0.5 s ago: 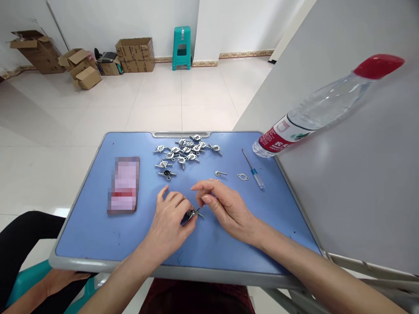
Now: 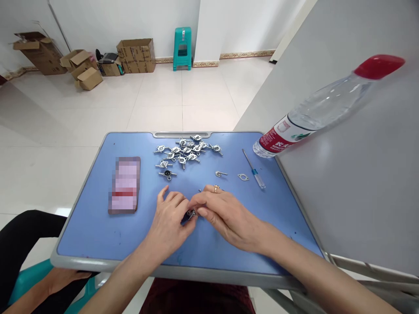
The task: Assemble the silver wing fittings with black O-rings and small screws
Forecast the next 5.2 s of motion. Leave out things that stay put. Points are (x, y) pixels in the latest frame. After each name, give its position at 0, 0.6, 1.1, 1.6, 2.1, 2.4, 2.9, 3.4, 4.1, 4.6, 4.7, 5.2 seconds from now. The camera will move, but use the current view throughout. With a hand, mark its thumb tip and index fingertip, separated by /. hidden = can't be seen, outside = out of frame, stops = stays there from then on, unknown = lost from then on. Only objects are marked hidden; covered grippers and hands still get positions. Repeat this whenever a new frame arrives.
small thin metal hex key: (201, 208) (203, 207) (201, 209) (202, 215) (206, 218) (208, 220) (207, 219) (207, 226) (208, 226) (206, 226) (209, 228) (207, 224)
left hand: (190, 211)/(194, 211) (191, 212)/(193, 214) (191, 212)/(193, 214) (192, 213)/(196, 214) (194, 213)/(195, 217) (195, 213)/(198, 214) stops
right hand: (201, 209)/(191, 215) (205, 209)/(186, 201) (208, 206)/(191, 199) (205, 206)/(190, 196) (211, 209)/(194, 200) (211, 210)/(200, 212) (207, 206)/(208, 208) (216, 220)/(195, 215) (215, 223)/(193, 219) (212, 223)/(193, 221) (217, 221)/(199, 220) (210, 214)/(205, 214)

